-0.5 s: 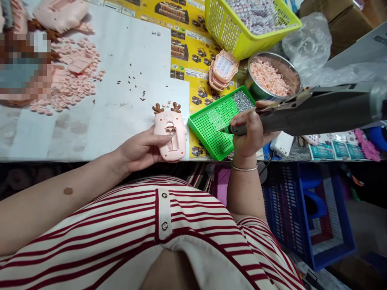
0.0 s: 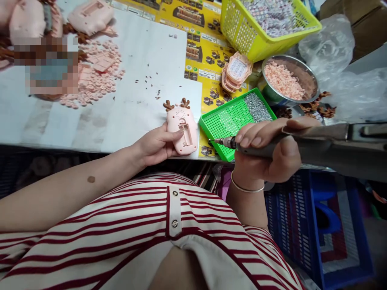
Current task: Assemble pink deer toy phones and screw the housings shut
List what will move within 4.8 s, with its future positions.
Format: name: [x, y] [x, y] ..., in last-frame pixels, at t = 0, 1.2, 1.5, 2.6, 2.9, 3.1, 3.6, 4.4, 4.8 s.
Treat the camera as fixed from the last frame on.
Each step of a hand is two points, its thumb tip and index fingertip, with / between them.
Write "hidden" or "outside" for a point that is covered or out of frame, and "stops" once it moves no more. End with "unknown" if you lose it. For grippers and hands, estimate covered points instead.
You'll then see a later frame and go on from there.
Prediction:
pink deer toy phone: [182, 130] [183, 130] [185, 133] [181, 130] [181, 127] [181, 126] [181, 126] [180, 126] [137, 133]
electric screwdriver: [314, 147] [300, 132] [303, 152] [326, 118] [306, 150] [301, 149] [301, 147] [322, 141] [372, 131]
left hand: [185, 132]/[189, 122] [190, 133]/[189, 122] [191, 135]/[191, 121] [186, 133]/[187, 119] [187, 129]/[186, 116] [187, 128]/[186, 117] [189, 126]/[185, 117] [188, 129]/[185, 114] [129, 142]/[152, 117]
right hand: [284, 134]/[290, 125] [200, 138]/[207, 126] [202, 158]/[208, 142] [274, 111]/[276, 104] [250, 149]/[254, 140] [213, 155]/[224, 140] [188, 154]/[190, 147] [208, 156]/[213, 135] unknown

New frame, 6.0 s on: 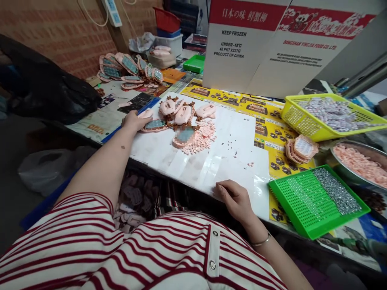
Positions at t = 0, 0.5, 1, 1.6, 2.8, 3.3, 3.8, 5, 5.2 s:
pink antlered phone housing with circuit board: [145, 115] [184, 151] [233, 183] [215, 174] [205, 186] [214, 190] [225, 184] [232, 194] [238, 196]
pink keypad front shell: [305, 147] [305, 147] [305, 147] [298, 150] [227, 183] [240, 191] [227, 186] [236, 199] hidden
left hand: [156, 118]/[139, 111] [178, 143]/[186, 141] unknown
right hand: [219, 185]/[214, 187] [223, 181]/[224, 170] [247, 178]/[235, 179] [288, 147]/[310, 150] [242, 178]/[223, 175] [249, 191]/[225, 180] [218, 193]/[220, 175] [220, 202]/[217, 191] [226, 201]/[231, 182]

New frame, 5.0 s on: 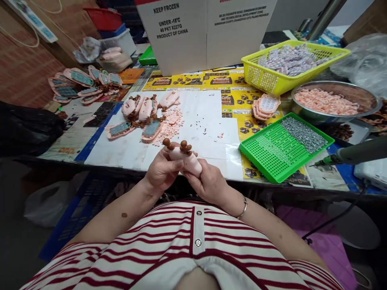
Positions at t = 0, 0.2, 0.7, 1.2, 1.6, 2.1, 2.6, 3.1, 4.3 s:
electric screwdriver: [360, 153] [360, 153] [360, 153] [360, 153] [360, 153] outside outside outside [356, 158]
pink antlered phone housing with circuit board: [184, 159] [186, 158] [203, 149] [201, 154] [202, 154] [187, 154] [232, 176] [233, 174] [234, 178]
left hand: [186, 160]/[185, 148] [192, 162]/[190, 149] [195, 156]/[195, 145] [205, 160]/[204, 144] [209, 161]/[208, 148] [186, 143]/[193, 142] [241, 170]/[241, 166] [241, 167]/[238, 163] [245, 174]/[242, 166]
right hand: [185, 172]/[187, 164] [190, 169]/[191, 151] [209, 148]/[205, 144] [200, 161]/[196, 153] [202, 159]/[196, 154] [189, 167]/[191, 168] [357, 192]/[343, 173] [334, 151]/[345, 138] [295, 167]/[304, 142]

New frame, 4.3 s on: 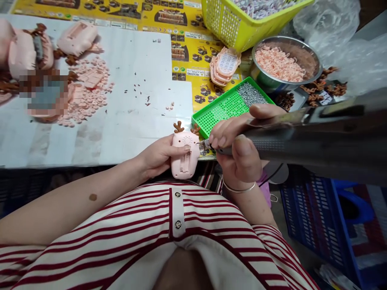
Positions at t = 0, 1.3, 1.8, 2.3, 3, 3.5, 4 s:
electric screwdriver: [308, 139] [322, 152] [362, 121] [354, 114] [346, 141] [307, 104] [314, 85]
left hand: [195, 149]/[196, 139] [197, 152]/[198, 141] [185, 144]/[186, 135] [185, 144]/[187, 133] [188, 148]/[189, 136] [189, 149]/[191, 134] [189, 151]/[191, 138]
right hand: [234, 144]/[249, 107] [208, 150]/[211, 120] [273, 118]/[284, 107] [267, 117]/[273, 108] [284, 123]/[297, 107] [215, 125]/[221, 94] [192, 123]/[194, 111]

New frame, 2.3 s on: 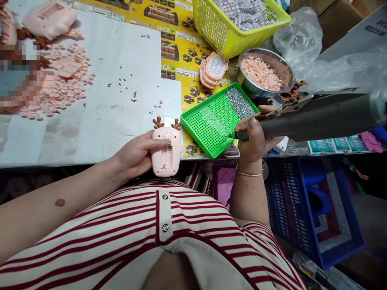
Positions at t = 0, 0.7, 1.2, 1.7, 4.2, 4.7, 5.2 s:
electric screwdriver: [314, 119] [308, 139] [282, 109] [286, 93] [368, 125] [329, 121] [322, 114]
pink antlered phone housing with circuit board: [166, 151] [168, 147] [169, 148] [169, 149] [158, 138] [156, 131] [157, 128]
left hand: [173, 142]/[176, 131] [176, 146]/[177, 134] [177, 147]/[180, 132] [177, 149]/[179, 136] [164, 132]/[168, 123] [163, 134]/[166, 122] [160, 131]/[166, 124]
right hand: [250, 119]/[255, 111] [262, 124]/[273, 110] [203, 123]/[208, 94] [181, 120]/[183, 109] [259, 111]/[257, 105] [264, 117]/[267, 111] [263, 116]/[266, 113]

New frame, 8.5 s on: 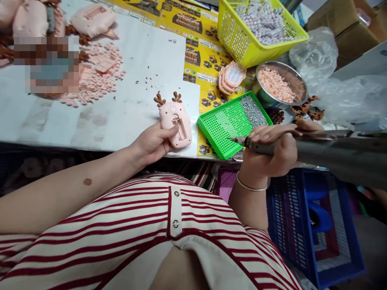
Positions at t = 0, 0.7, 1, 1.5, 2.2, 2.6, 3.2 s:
electric screwdriver: [319, 139] [277, 144] [277, 143] [277, 142] [316, 156] [341, 166] [341, 166]
pink antlered phone housing with circuit board: [175, 124] [175, 123] [176, 123] [180, 123] [133, 133] [52, 135] hidden
left hand: [181, 126]/[182, 118] [184, 125]/[185, 118] [186, 126]/[186, 118] [188, 124]/[189, 119] [123, 154]/[140, 123] [43, 135]/[67, 116] outside

